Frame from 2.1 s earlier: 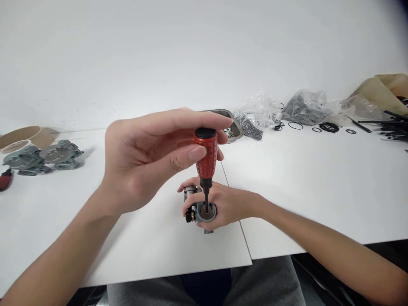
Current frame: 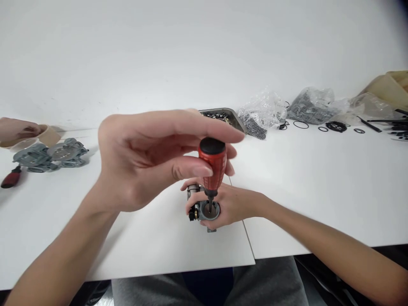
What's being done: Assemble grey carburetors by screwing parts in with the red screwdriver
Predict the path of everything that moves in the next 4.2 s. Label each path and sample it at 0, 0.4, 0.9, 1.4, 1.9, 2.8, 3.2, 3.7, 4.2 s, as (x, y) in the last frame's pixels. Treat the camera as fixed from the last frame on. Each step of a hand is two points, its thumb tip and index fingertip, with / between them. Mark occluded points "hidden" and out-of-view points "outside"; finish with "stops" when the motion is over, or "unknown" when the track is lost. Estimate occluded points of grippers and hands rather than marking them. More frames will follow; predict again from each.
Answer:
red-handled screwdriver: (213, 172) (208, 173) (208, 169) (207, 167) (211, 171) hidden hidden (243, 214) hidden
left hand: (216, 169)/(245, 131) (212, 165)/(238, 123) (225, 180)/(245, 144) (243, 192)/(236, 138) (227, 183)/(233, 152) unknown

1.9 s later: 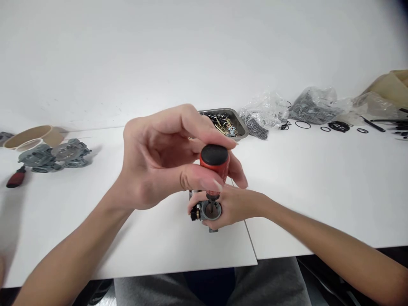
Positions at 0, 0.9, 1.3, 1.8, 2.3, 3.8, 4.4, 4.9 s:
red-handled screwdriver: (214, 172) hidden hidden (247, 214) hidden (221, 237) (222, 190) (249, 185)

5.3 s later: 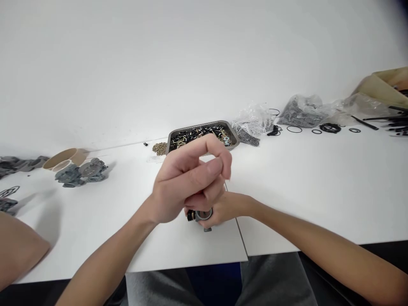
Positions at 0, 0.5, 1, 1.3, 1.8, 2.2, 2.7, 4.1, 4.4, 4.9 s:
red-handled screwdriver: (198, 182) (189, 180) (194, 202) (191, 199) (195, 185) (187, 182) (198, 182) (185, 171) (193, 170) (196, 185)
left hand: (220, 161)/(223, 177) (212, 157)/(208, 165) (220, 156)/(211, 159) (201, 178)/(195, 171) (221, 141)/(215, 150) (220, 177)/(213, 187) (236, 152)/(232, 164) (216, 154)/(212, 157) (221, 182)/(219, 179) (215, 144)/(204, 167)

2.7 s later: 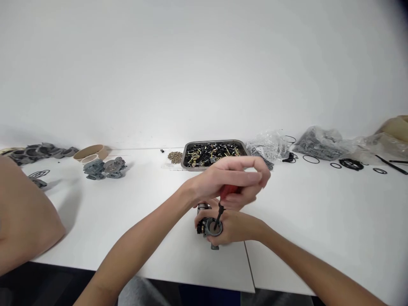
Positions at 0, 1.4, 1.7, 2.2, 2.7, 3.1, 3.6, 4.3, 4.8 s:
red-handled screwdriver: (225, 196) (217, 185) (225, 186) (223, 199) (221, 190) (219, 188) (217, 186) (214, 196) (210, 191)
grey carburetor with brass plate: (212, 227) (212, 228) (213, 229) (211, 228) (212, 230) (212, 229) (214, 245) (212, 227) (212, 228)
left hand: (263, 177)/(257, 187) (245, 176)/(240, 178) (250, 200)/(247, 198) (243, 167)/(229, 185) (255, 196)/(213, 204) (215, 197)/(196, 192) (243, 171)/(233, 172) (242, 196)/(237, 195) (234, 183)/(239, 180)

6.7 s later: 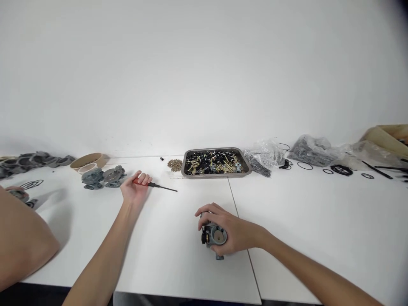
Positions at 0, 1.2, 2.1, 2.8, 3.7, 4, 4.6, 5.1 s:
red-handled screwdriver: (152, 184) hidden hidden (170, 182) stops
grey carburetor with brass plate: (215, 235) (345, 186) hidden hidden hidden hidden (382, 187) (382, 187)
grey carburetor: (115, 176) (115, 176) (115, 176) (115, 176) (118, 176) (174, 179) (211, 207) (214, 237)
right hand: (216, 251)/(201, 231) (360, 195)/(348, 184) unknown

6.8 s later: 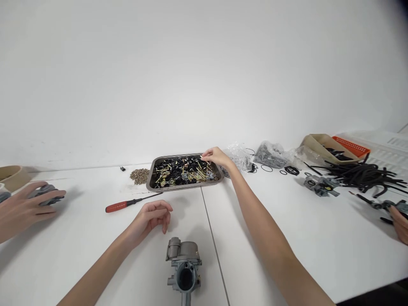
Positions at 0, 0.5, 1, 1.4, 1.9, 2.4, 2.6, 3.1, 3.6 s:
small brass shaft: hidden (160, 193) (166, 195) (170, 204) (166, 213) (172, 210) (174, 216) (182, 225) (155, 246)
small black plastic lever: hidden hidden hidden hidden (198, 159) (185, 217) (183, 215) (183, 211) (147, 233)
left hand: (169, 209)/(171, 212) (163, 198)/(164, 192) (161, 198)/(159, 200) (167, 203)/(166, 201) (166, 202)/(166, 201) (167, 202)/(163, 200) (171, 206)/(166, 205) (181, 221)/(184, 212) (151, 236)/(146, 231)
right hand: (200, 159)/(201, 159) (157, 190)/(157, 186) (188, 160)/(187, 159) (192, 168)/(193, 165) (195, 162)/(196, 161) (183, 225)/(179, 212) (181, 222)/(179, 207) (181, 219)/(187, 202) (170, 230)/(163, 238)

